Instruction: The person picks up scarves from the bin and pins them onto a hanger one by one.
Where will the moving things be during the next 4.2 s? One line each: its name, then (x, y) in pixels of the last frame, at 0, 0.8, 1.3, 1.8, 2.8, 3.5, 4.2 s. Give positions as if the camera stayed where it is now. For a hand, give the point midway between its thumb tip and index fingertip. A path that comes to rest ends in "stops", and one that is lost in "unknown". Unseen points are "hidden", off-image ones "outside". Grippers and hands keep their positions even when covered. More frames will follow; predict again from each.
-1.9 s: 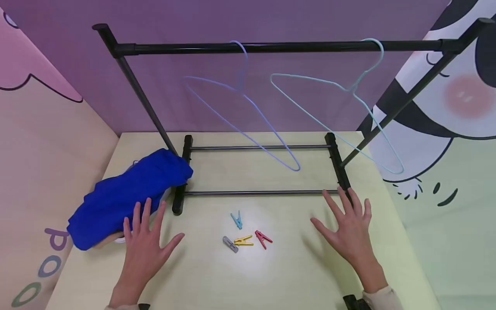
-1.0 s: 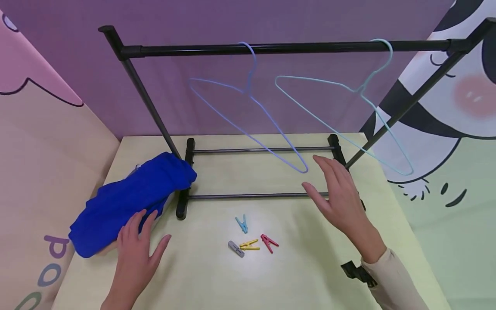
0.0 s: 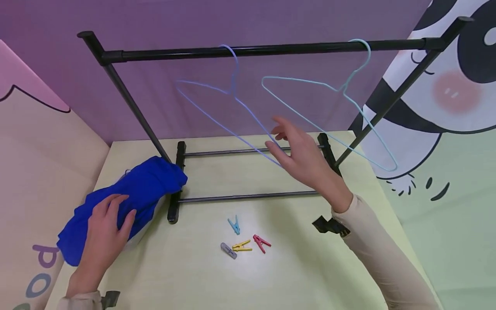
blue fringed scarf: (124, 200) (124, 200) (123, 202) (123, 204) (124, 206) (120, 209) (120, 207)
left hand: (145, 204) (136, 216) (135, 224) (134, 224) (104, 210) (96, 220) (93, 204)
right hand: (278, 134) (259, 124) (256, 127) (256, 128) (256, 123) (257, 120) (261, 114)

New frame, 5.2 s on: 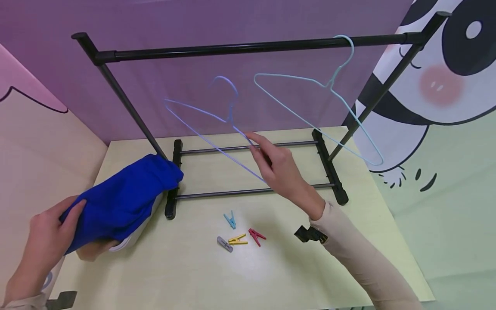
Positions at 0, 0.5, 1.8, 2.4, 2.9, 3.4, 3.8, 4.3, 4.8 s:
blue fringed scarf: (120, 201) (121, 201) (144, 173) (166, 158) (191, 164) (214, 193) (220, 193) (219, 203) (214, 215)
lavender wire hanger: (226, 138) (230, 150) (220, 150) (225, 147) (232, 142) (230, 141) (225, 141) (229, 140) (242, 146)
left hand: (101, 199) (109, 187) (119, 133) (141, 104) (167, 99) (212, 132) (220, 130) (232, 139) (226, 186)
right hand: (258, 145) (259, 156) (251, 152) (254, 148) (265, 144) (267, 150) (263, 156) (266, 156) (273, 152)

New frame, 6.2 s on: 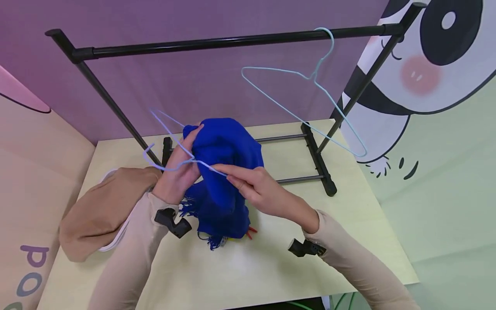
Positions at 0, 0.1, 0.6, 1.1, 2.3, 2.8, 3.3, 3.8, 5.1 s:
blue fringed scarf: (223, 177) (223, 170) (212, 172) (202, 188) (208, 193) (209, 193) (191, 188) (180, 182) (191, 187)
lavender wire hanger: (195, 156) (192, 163) (187, 177) (184, 192) (219, 157) (223, 157) (221, 158) (227, 157) (220, 151)
left hand: (215, 126) (214, 121) (208, 116) (195, 131) (201, 154) (203, 177) (171, 152) (153, 139) (157, 150)
right hand: (231, 177) (225, 186) (226, 195) (224, 205) (253, 165) (255, 164) (255, 165) (262, 164) (264, 158)

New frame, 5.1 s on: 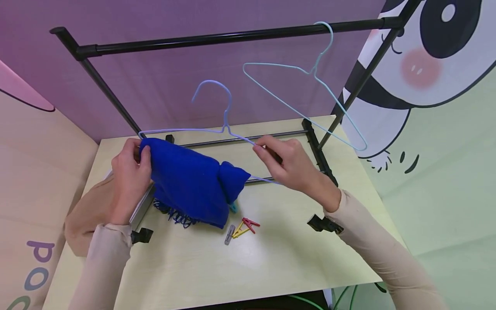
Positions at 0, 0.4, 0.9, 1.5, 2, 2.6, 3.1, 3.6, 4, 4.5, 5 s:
blue fringed scarf: (194, 183) (197, 186) (199, 191) (204, 190) (202, 192) (205, 192) (215, 195) (214, 196) (210, 202) (211, 199) (214, 202)
lavender wire hanger: (222, 146) (216, 147) (219, 144) (224, 151) (213, 152) (209, 146) (200, 146) (193, 146) (188, 150) (187, 148) (176, 145)
left hand: (160, 146) (163, 137) (172, 142) (182, 149) (235, 173) (246, 172) (254, 173) (252, 176) (249, 173) (251, 173) (260, 176)
right hand: (264, 152) (261, 156) (292, 166) (302, 169) (296, 166) (283, 158) (276, 160) (271, 164) (271, 164) (267, 165) (261, 163)

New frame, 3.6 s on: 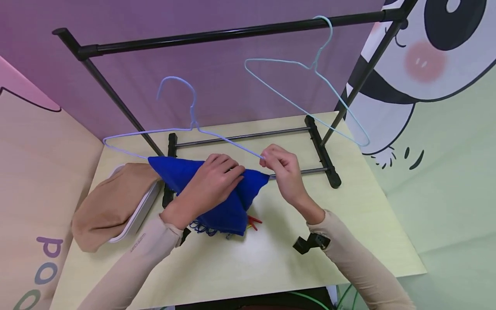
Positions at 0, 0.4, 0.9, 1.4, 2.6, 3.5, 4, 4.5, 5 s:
lavender wire hanger: (193, 144) (189, 147) (187, 145) (176, 142) (189, 145) (195, 135) (205, 132) (199, 139) (204, 128)
left hand: (253, 173) (250, 170) (251, 170) (260, 172) (169, 168) (167, 155) (139, 149) (163, 157) (163, 158)
right hand: (271, 160) (271, 161) (268, 161) (261, 159) (277, 163) (282, 155) (292, 151) (291, 149) (293, 141)

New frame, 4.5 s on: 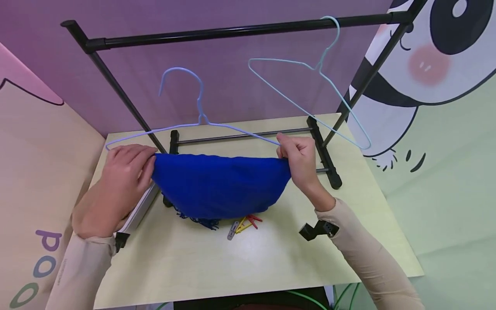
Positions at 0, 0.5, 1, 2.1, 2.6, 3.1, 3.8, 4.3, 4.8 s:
lavender wire hanger: (203, 135) (208, 124) (201, 118) (210, 122) (214, 124) (220, 124) (217, 132) (209, 131) (206, 125)
left hand: (167, 153) (167, 154) (158, 152) (160, 151) (117, 138) (140, 149) (152, 161) (142, 162) (142, 156)
right hand: (294, 148) (297, 140) (297, 130) (307, 131) (311, 131) (312, 130) (305, 131) (299, 127) (294, 125)

